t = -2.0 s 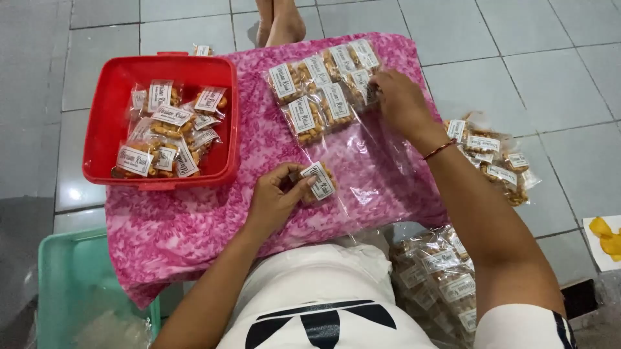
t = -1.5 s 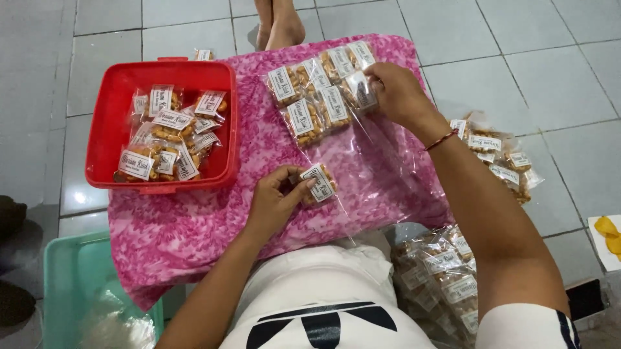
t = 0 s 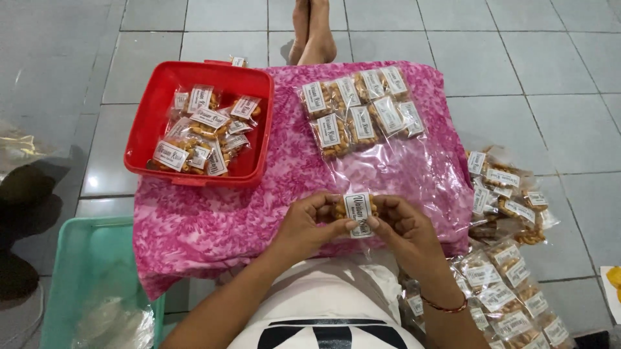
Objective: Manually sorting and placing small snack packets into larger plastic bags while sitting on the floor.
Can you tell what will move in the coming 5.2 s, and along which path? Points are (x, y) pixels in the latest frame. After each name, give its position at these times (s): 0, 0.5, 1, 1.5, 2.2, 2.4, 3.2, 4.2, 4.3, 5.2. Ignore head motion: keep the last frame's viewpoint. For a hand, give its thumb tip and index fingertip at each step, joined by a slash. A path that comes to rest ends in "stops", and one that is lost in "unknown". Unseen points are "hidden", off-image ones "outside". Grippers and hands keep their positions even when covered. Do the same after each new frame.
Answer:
small labeled snack packet: (357, 212) (379, 218) (492, 227) (459, 245) (444, 243) (437, 248) (347, 180) (334, 164) stops
large clear plastic bag: (378, 150) (378, 150) (376, 149) (378, 150) (376, 152) (374, 152) (364, 146) (365, 145) (367, 148) (370, 148)
left hand: (354, 227)/(348, 202) (359, 244)/(366, 228) (391, 260)/(391, 241) (359, 242)/(384, 220) (363, 230)/(371, 219) (365, 226)/(367, 225) (368, 219)/(368, 217) (364, 217)/(362, 215) (368, 221)/(365, 218) (332, 167)/(335, 140)
right hand: (372, 223)/(368, 199) (394, 230)/(391, 199) (506, 244)/(515, 216) (475, 258)/(476, 221) (463, 257)/(463, 221) (459, 259)/(465, 237) (364, 197)/(358, 175) (349, 192)/(340, 161) (346, 186)/(344, 164) (342, 191)/(336, 161)

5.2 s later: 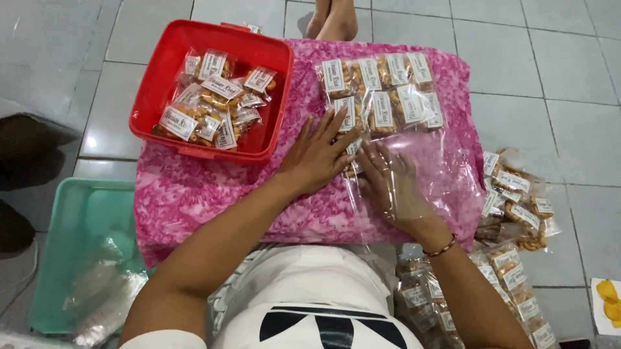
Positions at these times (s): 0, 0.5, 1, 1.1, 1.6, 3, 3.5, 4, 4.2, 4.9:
small labeled snack packet: (220, 92) (220, 92) (220, 92) (220, 92) (220, 92) (342, 165) (343, 186) (344, 195) (344, 198) (341, 191)
left hand: (353, 156)/(360, 128) (354, 157)/(361, 130) (353, 158)/(359, 128) (351, 157)/(359, 127) (283, 97)/(275, 84) (323, 197)/(325, 169) (356, 218)/(350, 185) (337, 179)/(339, 168) (342, 182)/(342, 174) (341, 192)/(338, 170)
right hand: (360, 182)/(357, 151) (348, 184)/(354, 143) (362, 206)/(364, 165) (372, 214)/(373, 173) (416, 299)/(398, 257) (371, 164)/(362, 156) (376, 162)/(361, 161) (367, 174)/(355, 172) (360, 175)/(350, 171) (357, 167)/(348, 165)

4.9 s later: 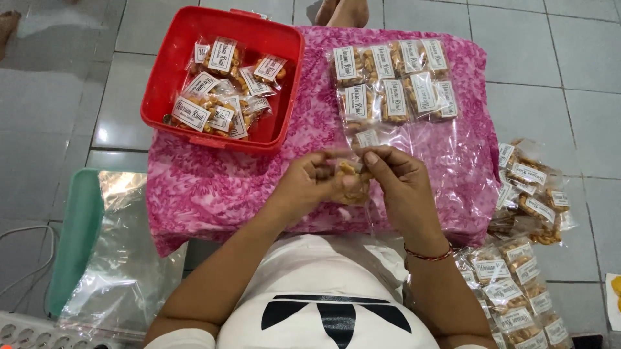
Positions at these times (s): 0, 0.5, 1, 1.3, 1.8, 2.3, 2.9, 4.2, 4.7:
small labeled snack packet: (350, 181) (350, 182) (349, 189) (353, 191) (353, 196) (355, 200) (352, 208) (358, 205) (367, 188)
left hand: (352, 180)/(349, 158) (355, 205)/(349, 193) (354, 223)/(356, 197) (355, 220)/(360, 210) (335, 192)/(343, 171) (336, 200)/(346, 186) (335, 196)/(343, 185) (337, 205)/(345, 177) (343, 195)/(328, 136)
right hand: (369, 155)/(359, 153) (371, 162)/(364, 152) (376, 173)/(371, 157) (382, 178)/(377, 163) (377, 191)/(373, 175) (384, 197)/(381, 185) (384, 201)/(379, 183) (394, 196)/(376, 178) (374, 196)/(375, 180)

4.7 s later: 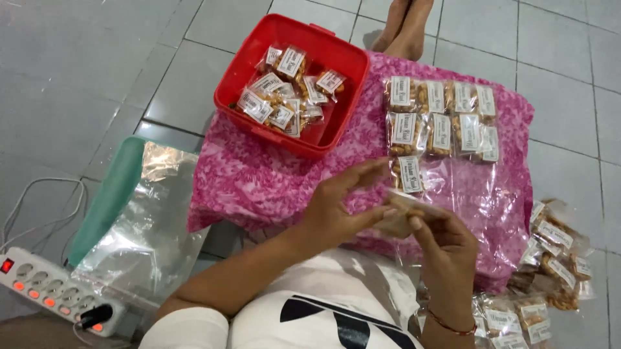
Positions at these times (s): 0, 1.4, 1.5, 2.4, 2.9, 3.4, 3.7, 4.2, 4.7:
small labeled snack packet: (401, 215) (414, 224) (413, 223) (413, 221) (413, 201) (570, 251) (539, 302) (461, 263) (440, 193)
left hand: (388, 216)/(386, 159) (402, 229)/(404, 214) (402, 230)/(405, 212) (396, 237)/(403, 219) (403, 221)/(398, 203) (420, 246)/(424, 232) (434, 276)/(460, 260) (447, 246)/(460, 240) (453, 242)/(470, 236)
right hand: (412, 224)/(414, 209) (422, 224)/(432, 199) (425, 227)/(428, 207) (427, 228)/(433, 202) (420, 219)/(427, 195) (575, 277)/(596, 255) (556, 326)/(575, 299) (472, 271)/(469, 253) (463, 208)/(450, 189)

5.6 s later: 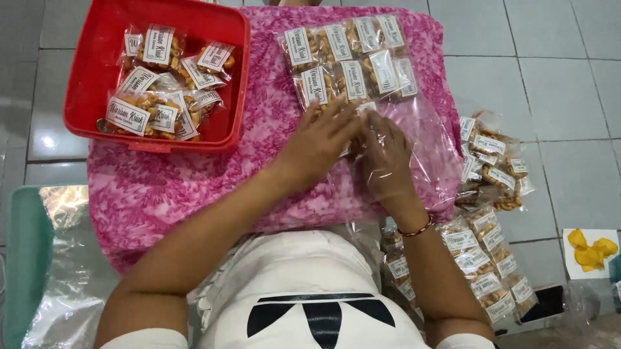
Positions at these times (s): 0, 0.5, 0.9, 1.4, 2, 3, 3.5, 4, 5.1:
small labeled snack packet: (129, 114) (129, 114) (129, 114) (129, 114) (129, 114) (137, 111) (139, 112) (233, 162) (297, 178)
left hand: (346, 139)/(367, 115) (343, 141)/(351, 113) (343, 141)/(352, 118) (342, 141)/(351, 120) (343, 143)/(350, 120) (151, 115)/(148, 78) (125, 109)/(127, 96) (250, 170)/(248, 178) (310, 200)/(293, 190)
right hand: (358, 147)/(359, 123) (348, 141)/(350, 119) (347, 144)/(352, 126) (356, 155)/(360, 126) (376, 203)/(373, 169) (326, 269)/(304, 253) (316, 281)/(293, 264) (321, 229)/(302, 190) (316, 182)/(328, 150)

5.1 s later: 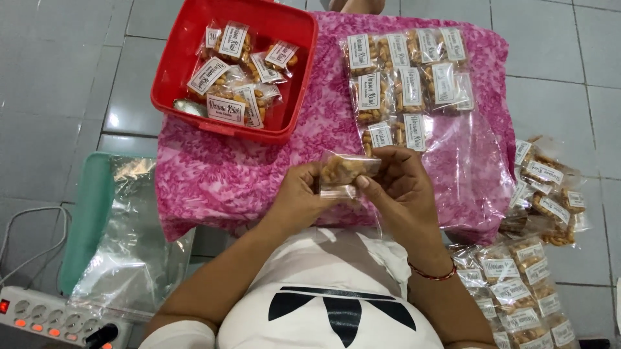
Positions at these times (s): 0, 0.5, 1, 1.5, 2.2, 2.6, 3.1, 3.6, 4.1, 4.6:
small labeled snack packet: (344, 174) (347, 179) (344, 186) (355, 183) (354, 163) (361, 182) (361, 192) (363, 197) (373, 183) (365, 184)
left hand: (354, 198)/(338, 186) (353, 188)/(344, 178) (324, 171)/(334, 179) (359, 198)/(359, 188) (367, 194)/(356, 160) (351, 181)/(355, 158) (360, 188)/(355, 180) (362, 191)/(358, 165) (369, 191)/(368, 157) (363, 196)/(361, 159)
right hand: (362, 181)/(377, 152) (360, 197)/(356, 162) (362, 200)/(355, 186) (374, 196)/(376, 173) (354, 196)/(357, 177) (385, 188)/(393, 148) (370, 193)/(387, 151) (380, 195)/(391, 164) (396, 190)/(408, 157) (389, 200)/(407, 161)

